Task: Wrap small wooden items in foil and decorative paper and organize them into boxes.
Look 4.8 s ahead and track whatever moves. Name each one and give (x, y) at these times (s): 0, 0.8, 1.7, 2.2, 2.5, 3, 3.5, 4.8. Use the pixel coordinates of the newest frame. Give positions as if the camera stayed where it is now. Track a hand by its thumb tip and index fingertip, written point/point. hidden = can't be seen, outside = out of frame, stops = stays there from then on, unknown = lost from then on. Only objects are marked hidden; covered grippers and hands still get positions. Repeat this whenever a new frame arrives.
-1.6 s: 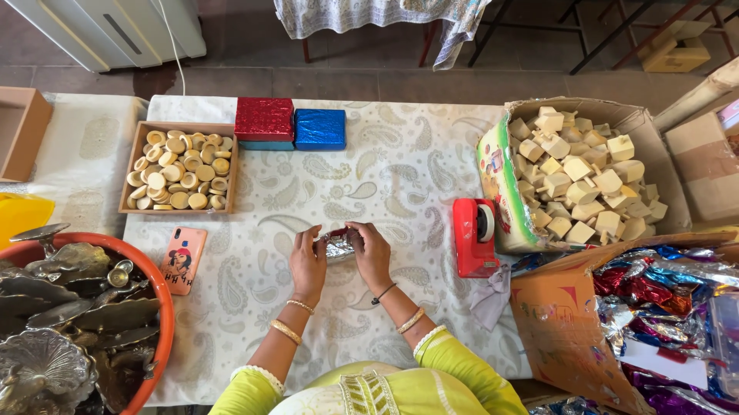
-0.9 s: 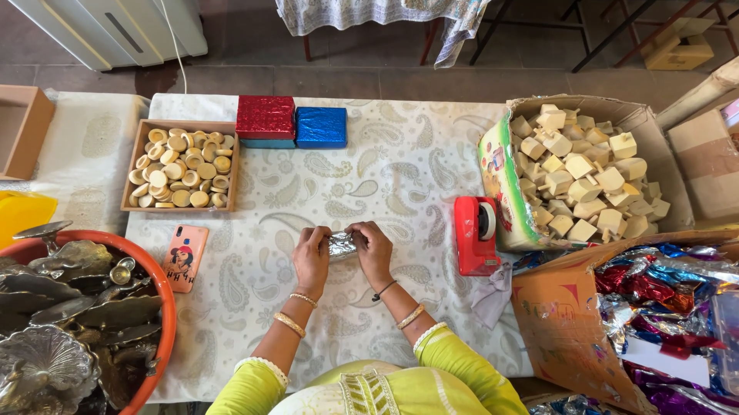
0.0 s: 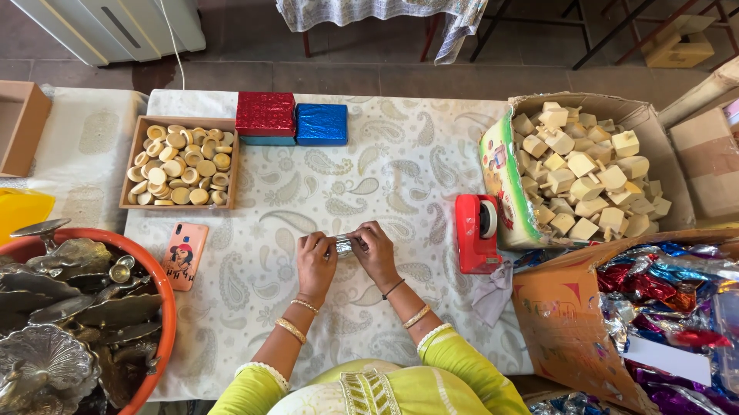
left hand: (332, 245)/(334, 241) (323, 266)/(335, 241) (316, 263)/(343, 241) (315, 262)/(344, 240) (314, 262)/(343, 240) (314, 263)/(344, 240) (317, 265)/(343, 240) (320, 266)/(339, 242)
right hand: (351, 239)/(351, 234) (356, 257)/(353, 242) (502, 258)/(509, 251) (494, 251)/(498, 251) (497, 260)/(501, 256) (491, 272)/(500, 266) (489, 269)/(492, 267) (373, 246)/(374, 244)

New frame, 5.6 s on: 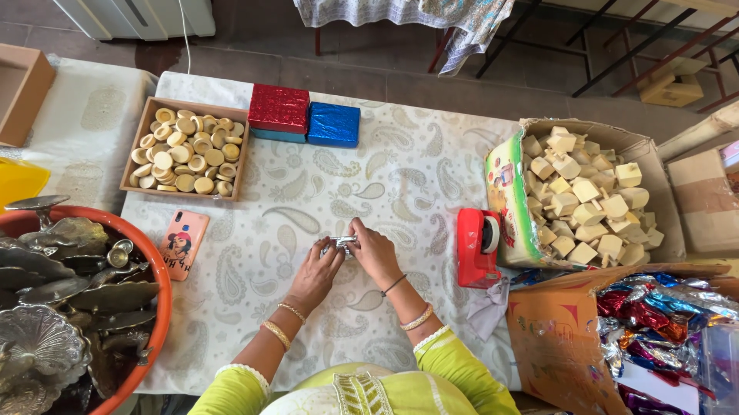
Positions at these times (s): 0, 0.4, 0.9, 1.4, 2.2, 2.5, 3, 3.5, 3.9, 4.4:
silver foil-wrapped box: (339, 243) (341, 243) (356, 243) (357, 247) (365, 248) (367, 222) (356, 128) (340, 109) (339, 116) (342, 117)
left hand: (327, 268)/(340, 247) (325, 268)/(341, 240) (325, 266)/(339, 241) (337, 261)/(332, 232) (322, 278)/(316, 255) (309, 281)/(301, 261) (312, 281)/(304, 263) (315, 286)/(306, 267) (315, 290)/(307, 273) (318, 291)/(311, 274)
right hand: (347, 242)/(354, 234) (347, 242)/(356, 230) (360, 247)/(375, 231) (383, 258)/(383, 258) (377, 271)/(379, 262) (384, 242)/(387, 231) (379, 154)/(387, 147) (365, 129)/(370, 125) (365, 131)/(365, 127) (364, 133)/(364, 130)

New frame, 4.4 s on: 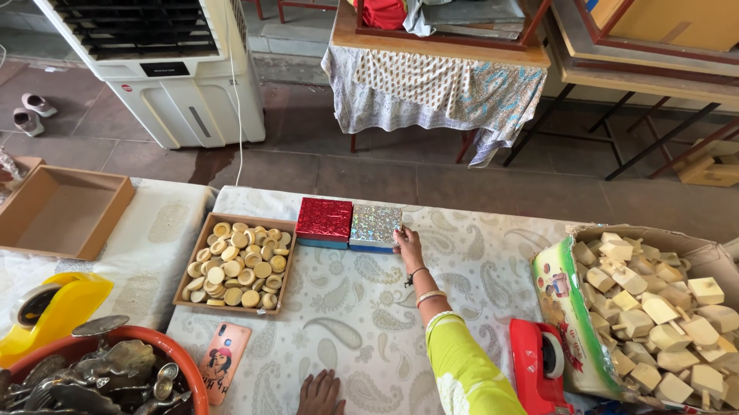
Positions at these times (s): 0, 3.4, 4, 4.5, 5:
wooden spinning top: hidden hidden hidden (439, 414) (384, 372)
right hand: (395, 229)/(395, 225) (647, 369)/(668, 365) (650, 331)/(679, 334) outside/(445, 406) (638, 358)/(657, 358)

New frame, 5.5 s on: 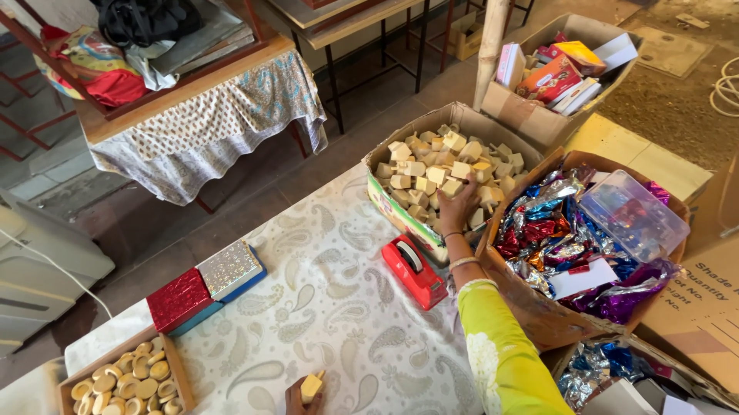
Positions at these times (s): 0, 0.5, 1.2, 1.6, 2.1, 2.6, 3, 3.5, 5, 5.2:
wooden spinning top: (311, 387) (308, 392) (309, 393) (300, 375) (309, 365) stops
wooden spinning top: hidden (449, 233) (347, 354) (334, 339) (326, 346) stops
left hand: (322, 388)/(307, 370) (317, 392)/(305, 381) (321, 391)/(312, 383) (315, 393)/(296, 372) (313, 377)/(297, 362) outside outside (156, 410)/(136, 414) outside outside
right hand: (436, 192)/(466, 174) (456, 236)/(461, 223) (341, 363)/(349, 342) (334, 356)/(339, 335) (334, 361)/(335, 346) (367, 354)/(368, 348) (368, 353)/(368, 348) stops

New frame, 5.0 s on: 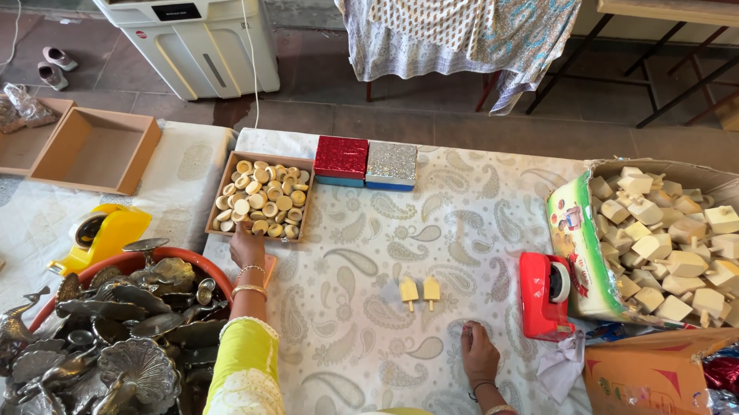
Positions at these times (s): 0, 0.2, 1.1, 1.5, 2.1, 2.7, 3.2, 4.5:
left hand: (263, 231)/(250, 226) (266, 228)/(252, 228) (330, 266)/(318, 263) (366, 288)/(361, 274) (359, 284)/(358, 270) (378, 266)/(383, 247) (383, 296)/(385, 273) (436, 286)/(443, 262)

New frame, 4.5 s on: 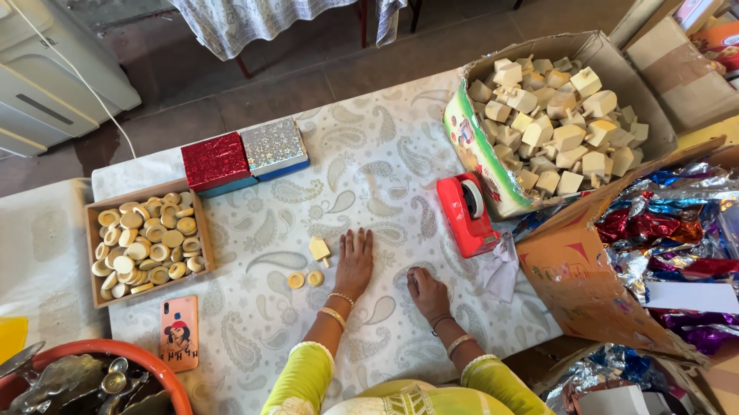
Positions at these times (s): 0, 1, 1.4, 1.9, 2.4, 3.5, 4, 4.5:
left hand: (370, 256)/(368, 229) (316, 289)/(319, 268) (332, 294)/(313, 271) (334, 304)/(324, 280) (336, 299)/(312, 274) unknown
right hand: (410, 278)/(411, 274) (411, 279)/(412, 275) (412, 280)/(413, 275) (411, 280)/(412, 276) (410, 282)/(412, 279) outside outside outside

